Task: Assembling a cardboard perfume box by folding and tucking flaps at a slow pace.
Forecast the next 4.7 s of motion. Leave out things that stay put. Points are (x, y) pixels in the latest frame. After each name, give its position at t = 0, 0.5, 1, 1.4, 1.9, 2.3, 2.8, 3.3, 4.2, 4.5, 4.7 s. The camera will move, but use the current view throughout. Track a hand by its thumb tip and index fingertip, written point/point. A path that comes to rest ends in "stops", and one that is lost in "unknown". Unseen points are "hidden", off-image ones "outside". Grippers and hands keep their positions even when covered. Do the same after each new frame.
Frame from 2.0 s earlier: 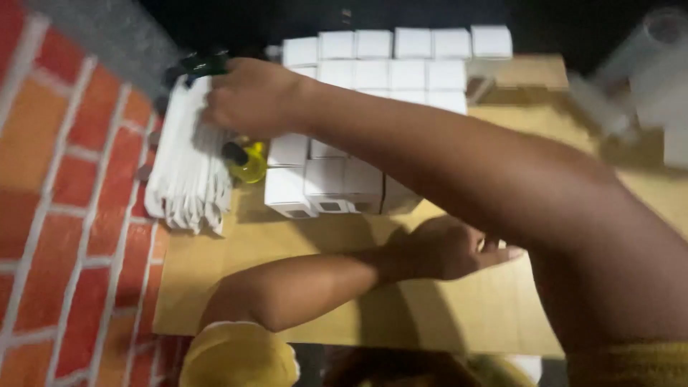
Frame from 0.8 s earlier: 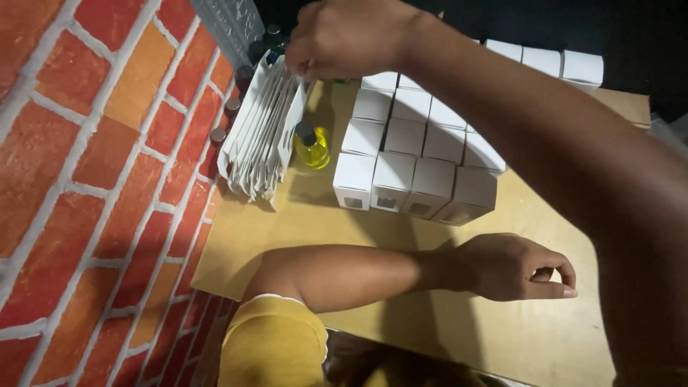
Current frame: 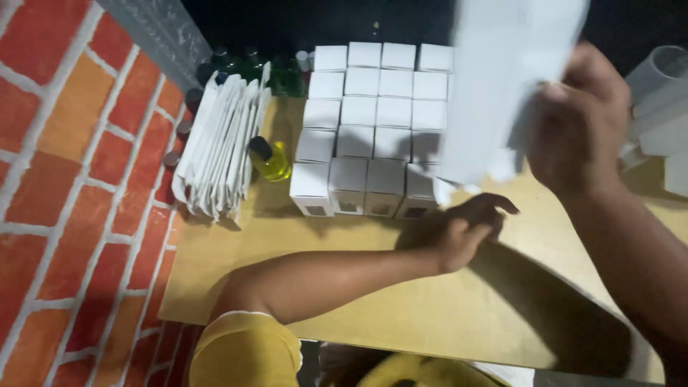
white cardboard perfume box: (505, 91) (512, 172) (510, 171) (513, 173) (526, 180) (547, 171) (552, 168) (536, 160) (528, 166) (523, 175) (511, 185)
left hand: (496, 221)/(508, 217) (484, 205)/(481, 194) (476, 190)/(486, 185) (498, 193)/(492, 190) (507, 201)/(507, 175) (507, 218)/(498, 207) (511, 223)/(507, 195) (514, 234)/(504, 210) (484, 203)/(498, 178) (494, 209)/(500, 168) (490, 215)/(493, 172)
right hand: (542, 88)/(548, 82) (540, 179)/(546, 172) (539, 176)/(538, 163) (520, 193)/(516, 152) (522, 185)/(527, 160) (569, 153)/(551, 158) (579, 149)/(558, 143) (561, 163)/(528, 151) (561, 154)/(608, 127) (524, 182)/(593, 128) (496, 209)/(548, 147)

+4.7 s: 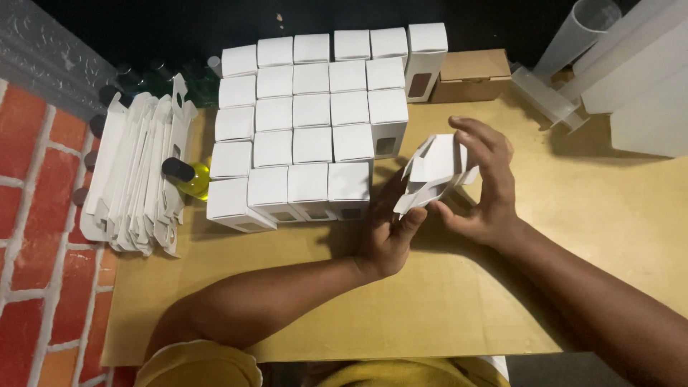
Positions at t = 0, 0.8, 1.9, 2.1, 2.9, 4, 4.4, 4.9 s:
white cardboard perfume box: (435, 174) (460, 188) (447, 205) (447, 196) (457, 195) (445, 185) (459, 175) (474, 165)
left hand: (419, 209)/(418, 162) (434, 223)/(432, 192) (425, 196)/(421, 214) (431, 199)/(421, 224) (417, 199)/(413, 225) (455, 236)/(419, 171) (467, 255)/(436, 196) (436, 231)/(442, 204)
right hand: (426, 201)/(463, 129) (457, 202)/(470, 185) (457, 192)/(439, 192) (457, 183)/(442, 178) (488, 160)/(434, 167) (481, 194)/(430, 173) (487, 153)/(463, 166) (520, 153)/(457, 152)

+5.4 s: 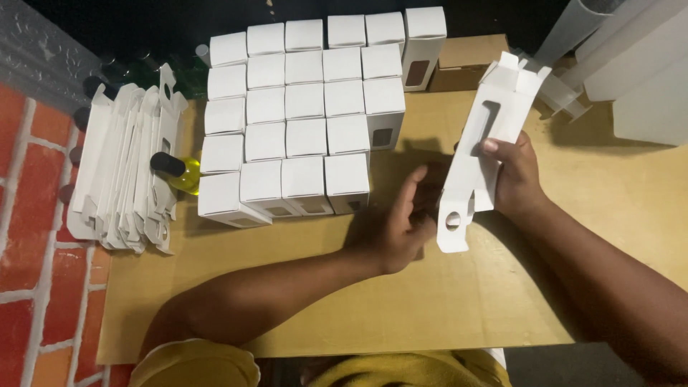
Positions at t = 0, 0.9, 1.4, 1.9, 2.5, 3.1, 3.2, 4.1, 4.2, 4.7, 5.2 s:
white cardboard perfume box: (486, 145) (458, 195) (460, 180) (453, 192) (472, 191) (501, 143) (497, 143) (451, 185) (445, 185) (468, 185) (469, 178)
left hand: (430, 218)/(424, 196) (414, 199)/(415, 227) (412, 189)/(403, 231) (420, 187)/(422, 231) (431, 190)/(404, 243) (441, 194)/(435, 218) (437, 197)/(427, 220) (466, 240)/(426, 150) (464, 241)/(418, 148) (462, 238)/(434, 157) (460, 239)/(433, 152)
right hand: (482, 149)/(471, 137) (476, 195)/(446, 162) (507, 174)/(435, 152) (455, 180)/(445, 162) (497, 174)/(446, 159) (516, 119)/(514, 110) (503, 125)/(516, 114) (455, 205)/(439, 146) (449, 219)/(428, 151) (465, 197)/(459, 132) (473, 204)/(460, 137)

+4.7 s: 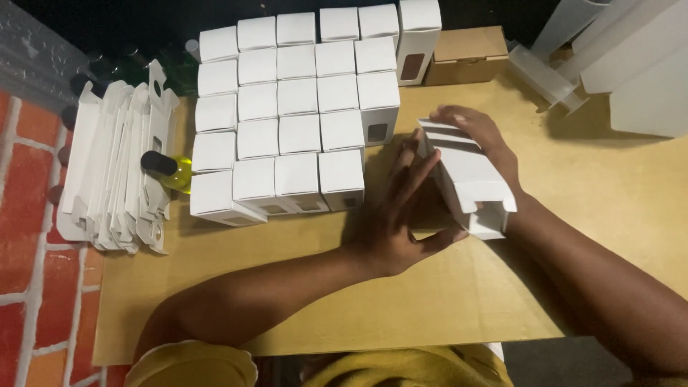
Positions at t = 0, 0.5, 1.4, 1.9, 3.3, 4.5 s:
white cardboard perfume box: (466, 181) (467, 173) (460, 161) (450, 162) (445, 200) (454, 198)
left hand: (460, 234)/(432, 152) (458, 235)/(430, 147) (451, 210)/(424, 144) (439, 206)/(415, 143) (441, 237)/(439, 192) (437, 225)/(440, 184)
right hand: (463, 193)/(457, 127) (471, 199)/(457, 131) (453, 186)/(510, 132) (447, 196)/(474, 171) (433, 236)/(459, 207) (444, 231)/(498, 196)

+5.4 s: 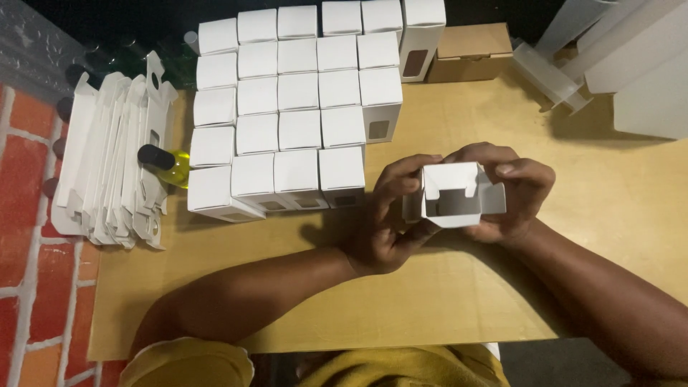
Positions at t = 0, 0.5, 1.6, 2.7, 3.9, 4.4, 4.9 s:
left hand: (437, 225)/(424, 190) (434, 232)/(429, 211) (432, 230)/(428, 208) (430, 233)/(426, 208) (434, 220)/(437, 176) (434, 220)/(439, 177) (436, 221)/(443, 181)
right hand: (461, 229)/(507, 178) (457, 231)/(478, 196) (445, 227)/(454, 210) (442, 225)/(467, 201) (460, 225)/(457, 186) (483, 213)/(473, 179) (479, 220)/(470, 199)

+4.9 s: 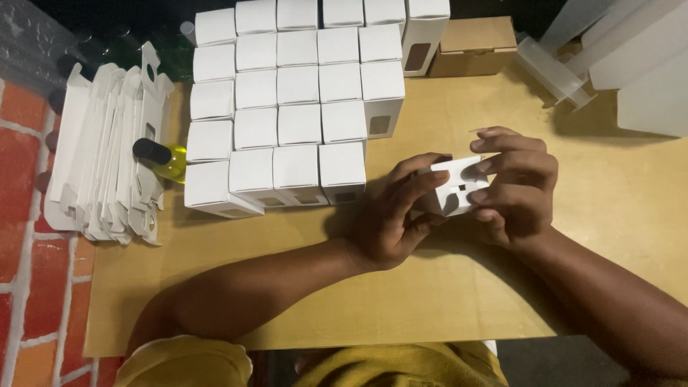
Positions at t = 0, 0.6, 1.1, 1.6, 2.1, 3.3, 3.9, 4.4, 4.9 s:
white cardboard perfume box: (459, 187) (455, 181) (454, 179) (453, 175) (447, 171) stops
left hand: (437, 217)/(445, 177) (434, 212)/(440, 170) (432, 212)/(437, 167) (436, 211)/(438, 164) (430, 201)/(433, 150) stops
right hand: (481, 217)/(472, 195) (474, 209)/(463, 181) (453, 209)/(456, 189) (446, 208)/(451, 191) (472, 232)/(457, 176) (440, 218)/(450, 168) (444, 210)/(479, 165) (452, 216)/(479, 170) (450, 223)/(463, 171)

